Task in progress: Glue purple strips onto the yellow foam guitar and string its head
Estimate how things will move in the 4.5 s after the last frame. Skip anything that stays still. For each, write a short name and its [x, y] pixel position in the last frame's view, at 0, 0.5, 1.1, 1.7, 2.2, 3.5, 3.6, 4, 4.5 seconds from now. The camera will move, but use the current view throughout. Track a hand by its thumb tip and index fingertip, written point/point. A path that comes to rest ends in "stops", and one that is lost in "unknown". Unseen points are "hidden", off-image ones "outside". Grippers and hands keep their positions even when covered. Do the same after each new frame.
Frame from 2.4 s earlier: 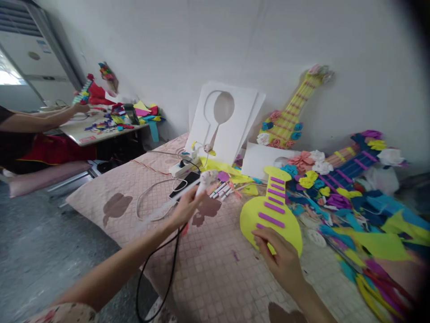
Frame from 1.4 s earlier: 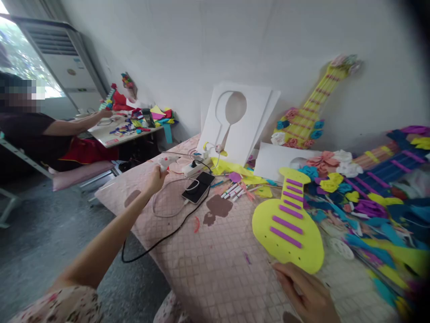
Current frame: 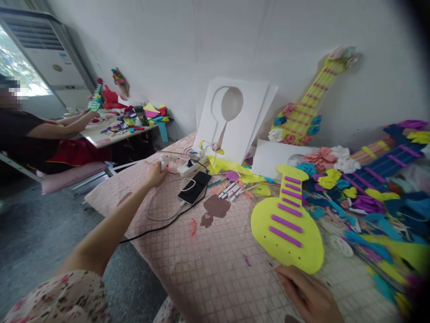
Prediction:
yellow foam guitar with purple strips: [288, 220] [288, 220] [292, 220] [282, 291] [282, 287] stops
right hand: [285, 283]/[277, 273] [307, 282]/[302, 279] [335, 246]/[328, 235] [359, 316]/[335, 287] [372, 258]/[361, 255] [336, 272]/[326, 267] [336, 272]/[325, 266] [333, 271]/[323, 266] [334, 271]/[328, 267]

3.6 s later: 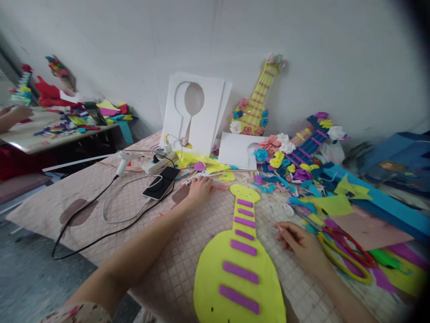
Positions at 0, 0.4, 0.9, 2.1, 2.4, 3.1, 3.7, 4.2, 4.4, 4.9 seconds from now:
left hand: [215, 188]/[212, 186] [213, 187]/[213, 188] [218, 190]/[221, 187] [201, 180]/[207, 178] [219, 190]/[222, 190] [221, 194]/[226, 190] [222, 196]/[224, 195] [208, 181]/[211, 177] [200, 173]/[201, 171] [196, 159]/[201, 156]
right hand: [280, 229]/[275, 228] [279, 229]/[273, 228] [279, 229]/[276, 227] [274, 234]/[276, 242] [271, 223]/[270, 223] [213, 167]/[214, 169] [198, 164]/[195, 164] [254, 183]/[254, 185] [270, 223]/[270, 225] [279, 238]/[278, 238]

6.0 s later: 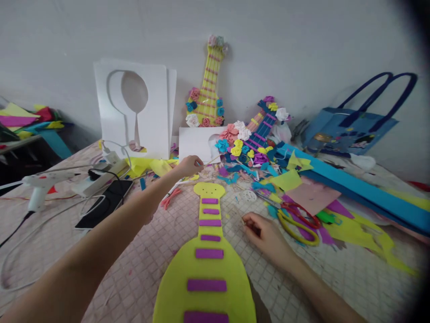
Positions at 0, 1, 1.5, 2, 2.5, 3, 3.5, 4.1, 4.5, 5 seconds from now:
yellow-handled scissors: [289, 221] [289, 221] [288, 217] [296, 205] [333, 190] [271, 201] [272, 203] [274, 200] [291, 201] [285, 203]
red-handled scissors: [297, 213] [297, 213] [293, 209] [303, 203] [329, 185] [285, 203] [288, 206] [282, 198] [300, 199] [301, 205]
green utility knife: [327, 217] [327, 217] [327, 217] [327, 217] [327, 217] [319, 205] [312, 195] [312, 209] stops
pink paper sheet: [313, 196] [313, 196] [313, 196] [313, 196] [313, 196] [313, 196] [328, 188] [327, 192] stops
left hand: [202, 169]/[202, 168] [192, 204]/[192, 196] [190, 206]/[189, 200] [190, 209]/[190, 209] [190, 210]/[190, 210] [191, 211]/[191, 210] [192, 212]/[192, 212] [201, 242]/[202, 227] [195, 258]/[195, 234] [194, 253]/[195, 230]
right hand: [245, 227]/[244, 228] [292, 222]/[298, 214] [293, 223]/[295, 211] [298, 211]/[302, 198] [324, 197]/[334, 183] [293, 202]/[290, 194] [313, 196]/[316, 193] [277, 203]/[282, 197] [293, 203]/[301, 197] [280, 190]/[286, 199]

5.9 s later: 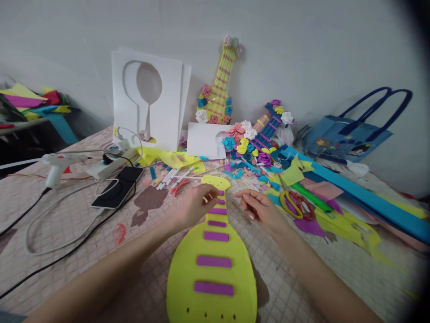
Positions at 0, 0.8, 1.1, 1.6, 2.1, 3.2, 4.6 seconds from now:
long wooden skewer: hidden [212, 170] [212, 170] [212, 170] [212, 170] hidden [209, 147]
thin pink paper strips: [179, 186] [179, 186] [179, 186] [179, 186] [179, 186] [241, 191] hidden
left hand: [218, 198]/[220, 198] [230, 206]/[229, 207] [221, 197]/[221, 197] [198, 189]/[196, 195] [176, 181]/[175, 183] [217, 188]/[220, 184] [194, 155]/[194, 157]
right hand: [243, 196]/[237, 198] [234, 203]/[235, 214] [237, 202]/[231, 206] [249, 192]/[251, 202] [250, 193]/[253, 208] [252, 194]/[250, 193] [306, 201]/[310, 208]

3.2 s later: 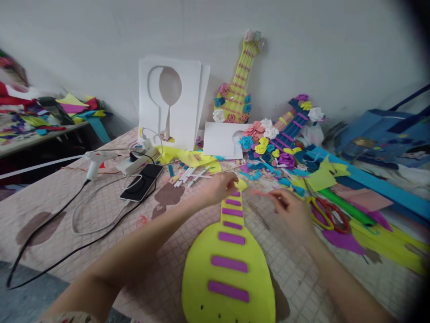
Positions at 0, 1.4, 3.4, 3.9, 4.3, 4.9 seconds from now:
long wooden skewer: hidden [225, 146] [234, 158] [228, 156] [229, 162] [224, 164]
red-handled pruning shears: hidden hidden outside [301, 217] [290, 224] [290, 224]
left hand: [233, 188]/[236, 185] [210, 154]/[210, 156] [222, 171]/[218, 172] [218, 176]/[215, 177] [219, 179]/[215, 181] [214, 179]/[210, 182]
right hand: [272, 197]/[270, 196] [339, 210]/[344, 219] outside [318, 249]/[311, 237] [300, 259]/[299, 213] [302, 253]/[297, 217]

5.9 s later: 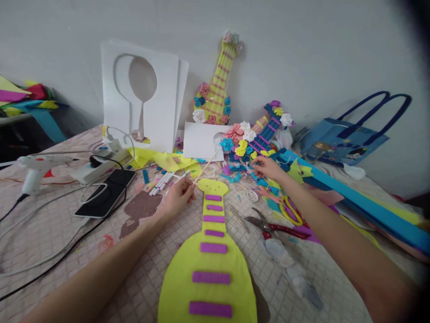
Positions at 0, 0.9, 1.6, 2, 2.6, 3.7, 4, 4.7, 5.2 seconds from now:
long wooden skewer: [206, 165] [206, 166] [205, 166] [205, 166] [204, 168] [222, 197] [211, 192] hidden hidden
left hand: [197, 185]/[193, 189] [197, 185]/[193, 188] [196, 185]/[193, 188] [196, 185]/[193, 188] [196, 186]/[193, 189] [202, 198]/[204, 198] [185, 182]/[189, 182] [154, 173]/[156, 174] [186, 175]/[182, 177]
right hand: [250, 166]/[250, 166] [232, 173]/[228, 165] [251, 173]/[244, 169] [231, 169]/[231, 165] [230, 170]/[230, 166] [229, 169]/[228, 165] [232, 169]/[232, 170] [235, 164]/[232, 165] [235, 168]/[232, 170]

